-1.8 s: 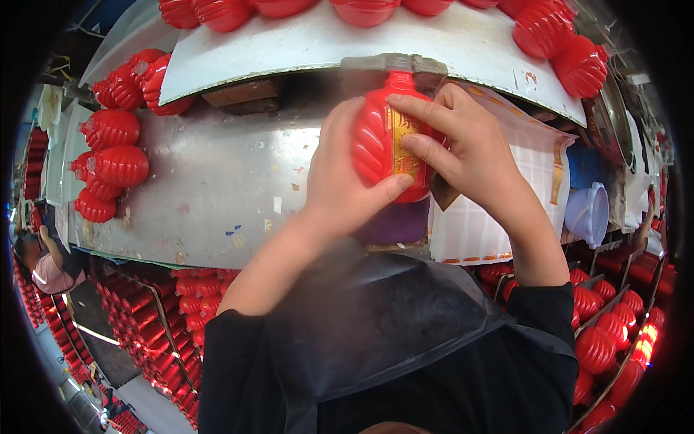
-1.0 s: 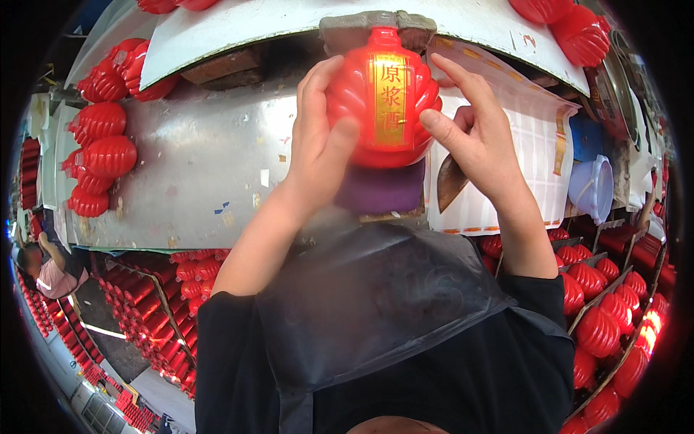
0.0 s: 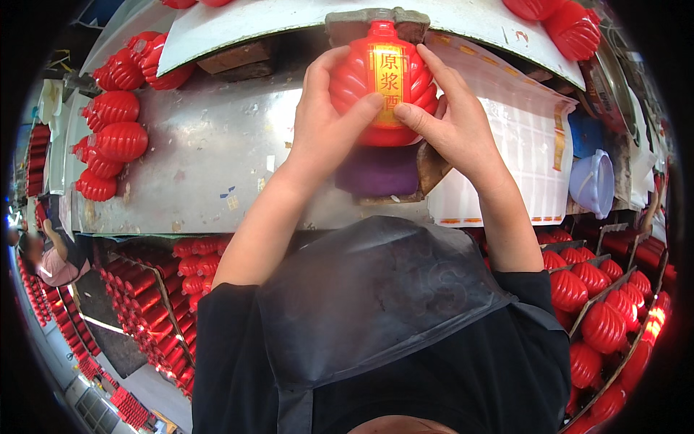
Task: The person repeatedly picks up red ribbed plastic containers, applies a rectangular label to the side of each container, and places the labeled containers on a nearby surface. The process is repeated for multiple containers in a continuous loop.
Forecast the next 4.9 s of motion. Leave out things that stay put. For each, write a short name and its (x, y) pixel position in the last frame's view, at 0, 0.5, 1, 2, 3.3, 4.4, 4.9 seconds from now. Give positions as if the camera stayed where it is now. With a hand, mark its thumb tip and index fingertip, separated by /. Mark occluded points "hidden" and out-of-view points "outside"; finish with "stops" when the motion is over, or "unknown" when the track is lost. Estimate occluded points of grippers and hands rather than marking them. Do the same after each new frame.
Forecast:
brown scraper card: (432, 169) (441, 164) (436, 165) (439, 133) (409, 26) (371, 151) (400, 21)
left hand: (377, 98)/(342, 53) (362, 85)/(350, 52) (383, 101)/(344, 53) (385, 108)/(350, 40) (384, 103)/(367, 38) (354, 72)/(351, 38) (390, 79)/(356, 35)
right hand: (398, 108)/(422, 51) (409, 100)/(419, 54) (412, 97)/(419, 54) (402, 87)/(389, 45) (410, 39)/(400, 16) (393, 145)/(385, 130) (394, 25)/(383, 6)

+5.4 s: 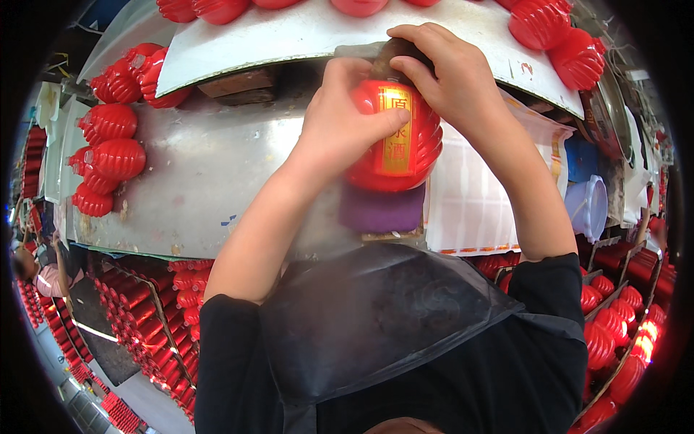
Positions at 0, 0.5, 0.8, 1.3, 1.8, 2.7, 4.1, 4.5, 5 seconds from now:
red ribbed bottle: (394, 133) (392, 125) (391, 129) (392, 134) (391, 135) (386, 168) (258, 272) (261, 264) (254, 278)
brown scraper card: (397, 58) (380, 187) (407, 82) (391, 64) (413, 60) (419, 129) (457, 66) (456, 76) (382, 76)
left hand: (400, 112)/(362, 72) (365, 78)/(363, 74) (356, 77)/(364, 76) (355, 80)/(367, 76) (360, 78)/(367, 73) (404, 87)/(403, 82) (258, 271)/(263, 273) (271, 260)/(272, 260) (190, 296)/(185, 292)
right hand: (400, 59)/(395, 32) (402, 193)/(390, 191) (416, 84)/(413, 58) (395, 63)/(387, 37) (412, 61)/(402, 32) (432, 124)/(425, 95) (461, 48)/(443, 29) (458, 62)/(447, 47) (386, 63)/(362, 35)

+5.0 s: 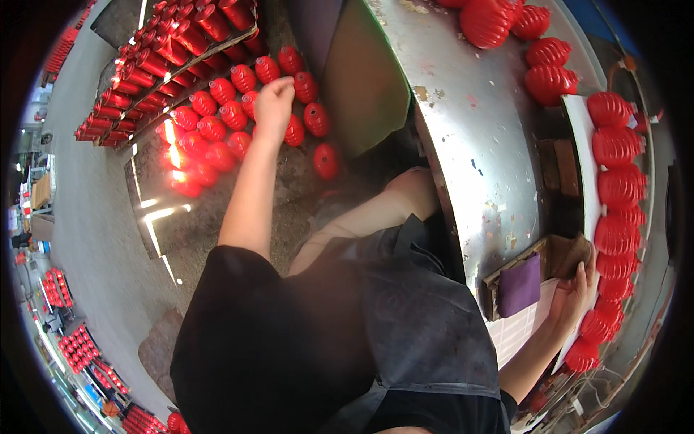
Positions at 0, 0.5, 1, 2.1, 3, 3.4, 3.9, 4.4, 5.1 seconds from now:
brown scraper card: (571, 260) (558, 291) (538, 289) hidden outside outside outside outside outside
left hand: (292, 88)/(293, 80) (415, 66)/(424, 59) (496, 201)/(504, 198) (493, 207)/(501, 187) (488, 217)/(496, 189) (484, 217)/(493, 190) (481, 216)/(494, 193) (484, 217)/(495, 194) (486, 218)/(499, 202)
right hand: (582, 265)/(589, 245) (564, 298)/(574, 280) (541, 296)/(549, 275) (494, 380)/(496, 370) outside outside outside outside outside

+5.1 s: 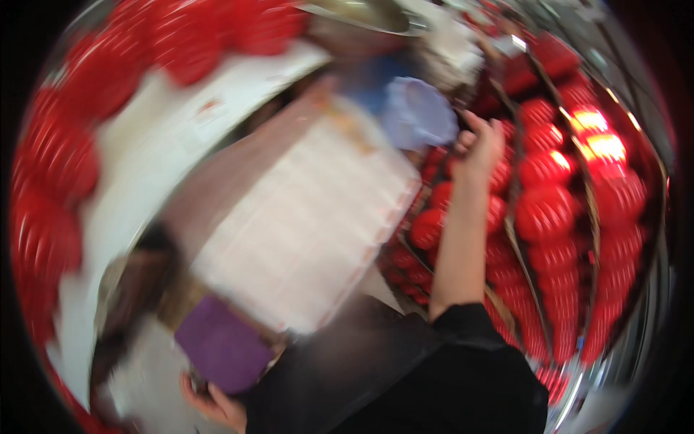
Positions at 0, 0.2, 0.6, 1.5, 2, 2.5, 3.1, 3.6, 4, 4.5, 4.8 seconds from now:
red ribbed bottle: hidden outside outside outside (185, 337) (173, 318) (169, 318) (169, 315) (176, 312) (180, 317) (179, 328)
brown scraper card: (464, 125) (383, 158) (108, 284) (212, 321) (260, 330) (345, 278) (355, 153) (380, 246) (377, 250) (370, 257) (246, 352)
gold rectangular label: (352, 130) (352, 130) (352, 130) (352, 130) (352, 130) (352, 130) (341, 115) (352, 178) (353, 211) (306, 251) (163, 348)
left hand: (207, 382)/(182, 370) (225, 371)/(205, 360) (223, 362)/(203, 351) unknown
right hand: (484, 121)/(485, 116) (364, 96)/(356, 73) (51, 267)/(35, 241) (172, 379)/(149, 372) (193, 351)/(171, 290) (309, 256)/(304, 249) (351, 125)/(349, 116) (364, 211)/(354, 189) (369, 246)/(361, 230) (310, 242)/(314, 249) (192, 327)/(176, 332)

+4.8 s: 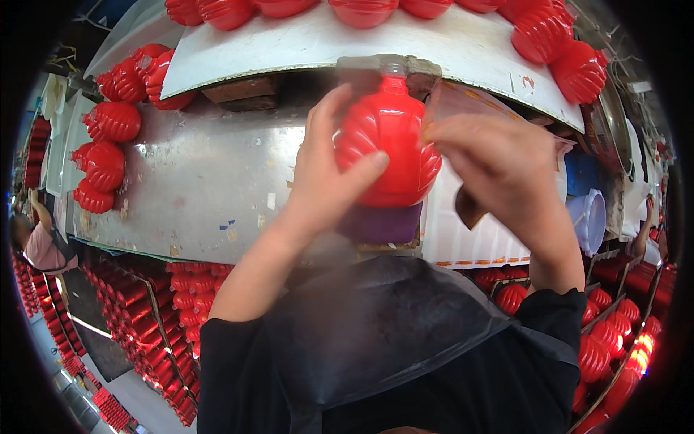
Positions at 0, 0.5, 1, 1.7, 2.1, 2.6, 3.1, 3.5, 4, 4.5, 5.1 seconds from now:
brown scraper card: (470, 206) (455, 198) (442, 191) (446, 196) (457, 201) (443, 213) (445, 212) (451, 157) (455, 156) (453, 157) (441, 96)
gold rectangular label: (425, 132) (400, 147) (399, 141) (403, 149) (403, 151) (402, 154) (401, 151) (399, 147) stops
left hand: (385, 153)/(340, 90) (402, 127)/(367, 94) (397, 184)/(357, 107) (399, 164)/(392, 108) (387, 153)/(384, 97) (394, 159)/(377, 93) (395, 157)/(360, 86) (400, 153)/(357, 92) (403, 159)/(359, 95) unknown
right hand: (452, 153)/(441, 140) (420, 213)/(412, 192) (406, 145)/(396, 100) (413, 140)/(402, 102) (414, 146)/(409, 94) (402, 167)/(408, 103) (410, 155)/(413, 95) (408, 97)/(414, 104) (386, 104)/(409, 120) (383, 105)/(403, 115) (442, 89)/(429, 67)

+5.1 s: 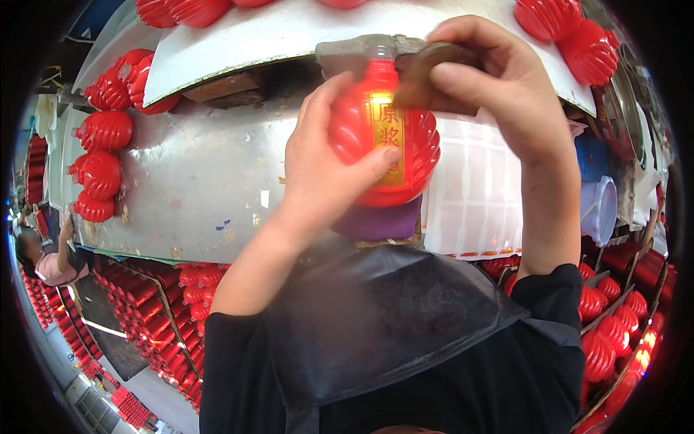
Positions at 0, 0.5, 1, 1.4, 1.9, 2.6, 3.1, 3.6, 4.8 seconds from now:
red ribbed bottle: (384, 141) (383, 137) (384, 136) (384, 141) (383, 140) (386, 151) (391, 174) (391, 166) (390, 156)
brown scraper card: (436, 79) (400, 213) (396, 123) (388, 50) (397, 59) (410, 127) (402, 139) (463, 111) (449, 104)
gold rectangular label: (388, 139) (387, 134) (387, 133) (393, 138) (395, 140) (394, 170) (400, 193) (398, 181) (396, 169)
left hand: (394, 153)/(345, 83) (359, 125)/(345, 82) (347, 115)/(344, 76) (378, 128)/(343, 65) (386, 96)/(365, 73) (362, 80)/(359, 72) (395, 164)/(365, 74) (390, 123)/(367, 72) (355, 103)/(360, 64)
right hand: (436, 71)/(420, 46) (415, 218)/(407, 224) (397, 195)/(387, 185) (386, 54)/(370, 25) (404, 66)/(391, 39) (418, 129)/(416, 99) (413, 130)/(400, 88) (461, 100)/(447, 77) (444, 72)/(429, 75)

